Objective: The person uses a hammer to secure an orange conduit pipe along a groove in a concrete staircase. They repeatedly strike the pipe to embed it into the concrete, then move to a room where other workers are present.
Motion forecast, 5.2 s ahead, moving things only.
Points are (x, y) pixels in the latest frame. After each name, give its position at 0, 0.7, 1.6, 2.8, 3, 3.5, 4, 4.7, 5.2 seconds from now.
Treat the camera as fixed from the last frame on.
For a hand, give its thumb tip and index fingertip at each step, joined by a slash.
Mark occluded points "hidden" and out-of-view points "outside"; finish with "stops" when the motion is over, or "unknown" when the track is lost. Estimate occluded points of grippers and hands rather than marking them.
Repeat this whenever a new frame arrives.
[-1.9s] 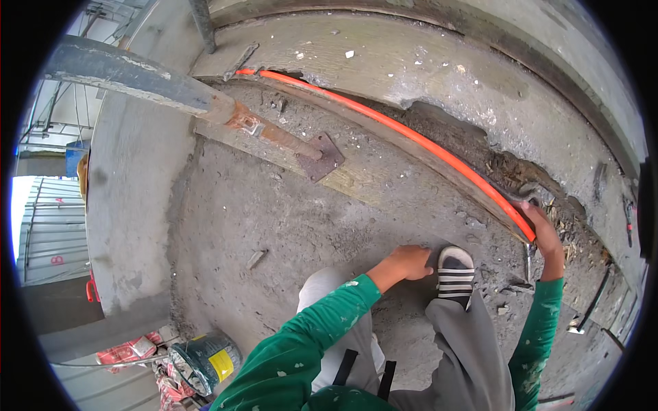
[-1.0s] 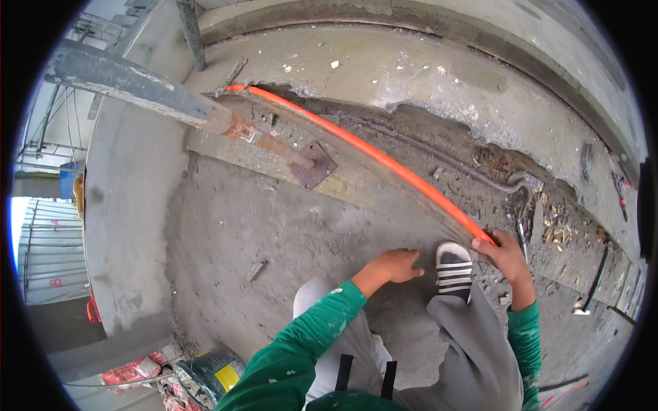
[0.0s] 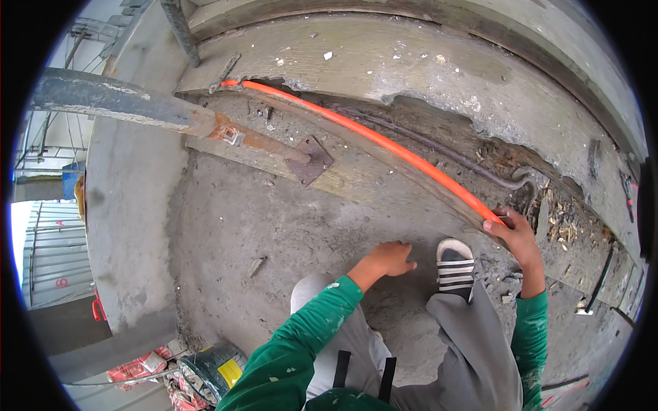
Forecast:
orange conduit pipe on a wooden strip: (383, 144) (383, 175) (349, 199) (361, 178) (371, 167) (382, 202) (375, 167) stops
hooked steel crowbar: (444, 150) (444, 150) (432, 161) (348, 105) (356, 103) (291, 96) (344, 113) (324, 116) (333, 105)
hammer with black grip: (601, 277) (601, 277) (601, 277) (601, 277) (601, 277) (601, 277) (601, 277) (594, 274) (563, 268)
left hand: (414, 265)/(406, 252) (458, 217)/(455, 214) (427, 267)/(424, 259) (449, 243)/(448, 236) (464, 224)/(456, 234) (355, 135)/(359, 117) (381, 115)/(372, 108) (382, 135)/(381, 122) (400, 136)/(387, 125)
right hand: (488, 225)/(494, 218) (473, 255)/(485, 243) (498, 215)/(504, 210) (424, 125)/(425, 121) (425, 120)/(425, 114) (405, 127)/(405, 121) (625, 200)/(626, 204) (606, 261)/(602, 267) (566, 260)/(565, 260)

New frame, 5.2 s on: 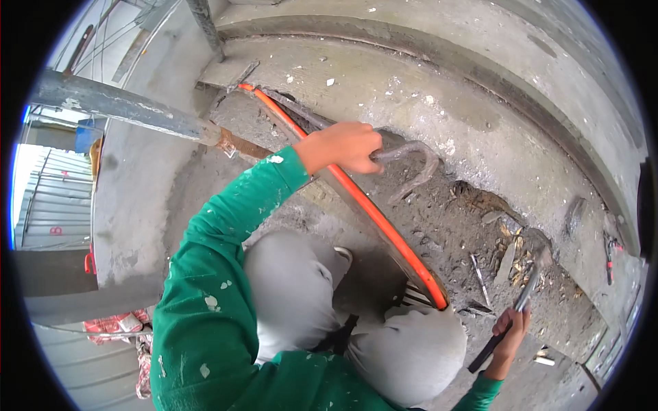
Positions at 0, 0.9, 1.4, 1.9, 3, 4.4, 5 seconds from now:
hooked steel crowbar: (329, 127) (340, 130) (336, 127) (343, 128) (344, 125) (345, 124) (355, 126)
hammer with black grip: (512, 313) (386, 260) (390, 251) (388, 278) (404, 241) (463, 314) (499, 351)
left hand: (373, 168)/(365, 156) (385, 164)/(384, 158) (383, 166)/(383, 158) (384, 167)/(384, 157) (385, 160)/(390, 153) (385, 155)/(389, 149) (391, 158)/(395, 152)
right hand: (517, 307)/(517, 307) (392, 238)/(399, 247) (396, 243)/(400, 242) (420, 250)/(421, 250) (441, 249)/(436, 248) (500, 286)/(497, 302) (534, 320)/(526, 328)

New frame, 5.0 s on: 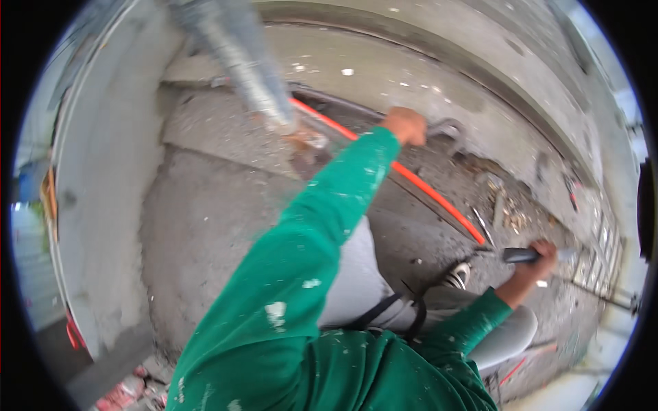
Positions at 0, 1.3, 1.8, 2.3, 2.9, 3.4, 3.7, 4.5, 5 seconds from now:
hooked steel crowbar: (370, 113) (370, 114) (361, 113) (361, 111) (366, 110) (366, 110) (366, 111) (353, 110) (352, 110)
hammer with black grip: (538, 255) (514, 232) (537, 252) (531, 248) (527, 247) (501, 212) (467, 219) (494, 218) (472, 200)
right hand: (543, 235)/(541, 241) (500, 219)/(498, 218) (544, 239)/(541, 245) (535, 234)/(534, 241) (538, 237)/(535, 243) (505, 200)/(499, 192) (475, 204)/(470, 207) (492, 208)/(493, 210) (465, 198)/(465, 201)

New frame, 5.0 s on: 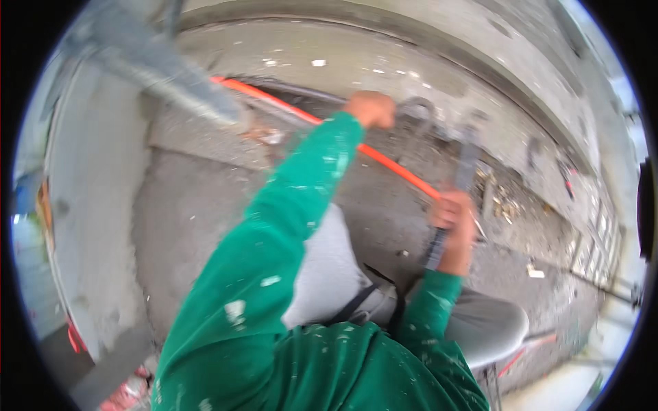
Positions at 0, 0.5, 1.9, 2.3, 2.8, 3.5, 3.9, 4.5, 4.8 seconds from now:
hooked steel crowbar: (331, 100) (337, 99) (326, 98) (328, 96) (330, 96) (328, 97) (334, 96) (346, 97) (354, 94)
hammer with black grip: (458, 193) (413, 187) (527, 247) (456, 191) (424, 180) (477, 198) (413, 177) hidden hidden
left hand: (383, 124)/(380, 119) (384, 123)/(381, 118) (372, 126)/(372, 118) (373, 120)/(373, 114) (376, 121)/(376, 115) (375, 121)/(376, 115) (382, 121)/(381, 117) (397, 119)/(395, 111) (400, 122)/(397, 112)
right hand: (449, 191)/(449, 194) (414, 182)/(414, 174) (529, 232)/(525, 242) (442, 195)/(449, 201) (417, 191)/(423, 196) (468, 197)/(474, 202) (413, 181)/(419, 191) (484, 152)/(491, 147) (416, 85)/(423, 89)

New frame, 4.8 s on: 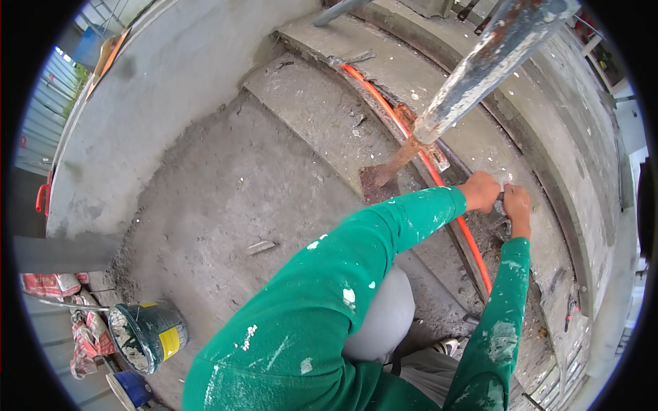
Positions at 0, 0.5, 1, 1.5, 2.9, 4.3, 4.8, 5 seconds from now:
hooked steel crowbar: (458, 164) (453, 179) (452, 173) (452, 168) (447, 175) (455, 155) (454, 162) (450, 165)
left hand: (483, 206)/(484, 197) (472, 219)/(471, 214) (484, 210)/(478, 203) (482, 209)/(472, 199) (469, 218)/(467, 210) (493, 203)/(489, 193) (494, 204)/(493, 197) (489, 204)/(486, 197)
right hand: (508, 183)/(509, 188) (497, 204)/(498, 212) (499, 196)/(499, 206) (525, 244)/(521, 243) (492, 209)/(490, 212) (523, 189)/(526, 203) (521, 197)/(521, 205) (513, 201)/(516, 209)

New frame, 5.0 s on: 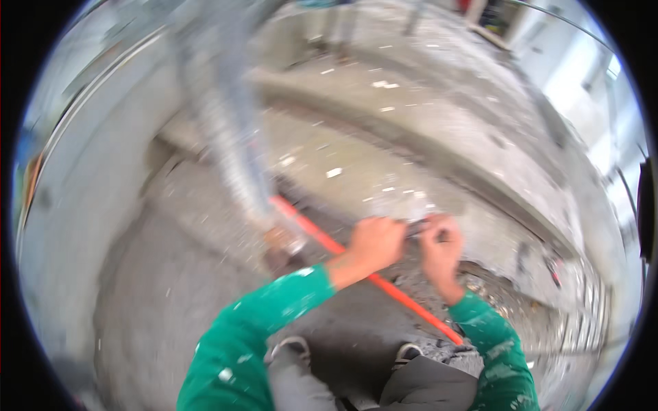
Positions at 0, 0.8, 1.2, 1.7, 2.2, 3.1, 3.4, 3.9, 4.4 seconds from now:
hooked steel crowbar: (344, 221) (354, 233) (354, 230) (342, 228) (352, 228) (346, 227) (350, 229) (351, 229) (356, 239)
hammer with black grip: (472, 340) (472, 340) (472, 340) (472, 340) (468, 349) (473, 354) (488, 347) (472, 323) (405, 315)
left hand: (405, 242)/(399, 236) (403, 256)/(394, 248) (402, 258)/(393, 248) (395, 255)/(389, 246) (398, 252)/(390, 245) (397, 254)/(393, 246) (399, 255)/(391, 247) (384, 263)/(378, 251) (377, 267)/(379, 251)
right hand: (430, 227)/(436, 235) (417, 247)/(426, 251) (415, 247)/(425, 250) (471, 291)/(476, 285) (461, 351)/(458, 361) (487, 342)/(485, 346) (500, 333)/(497, 337) (479, 291)/(478, 307) (430, 285)/(424, 292)

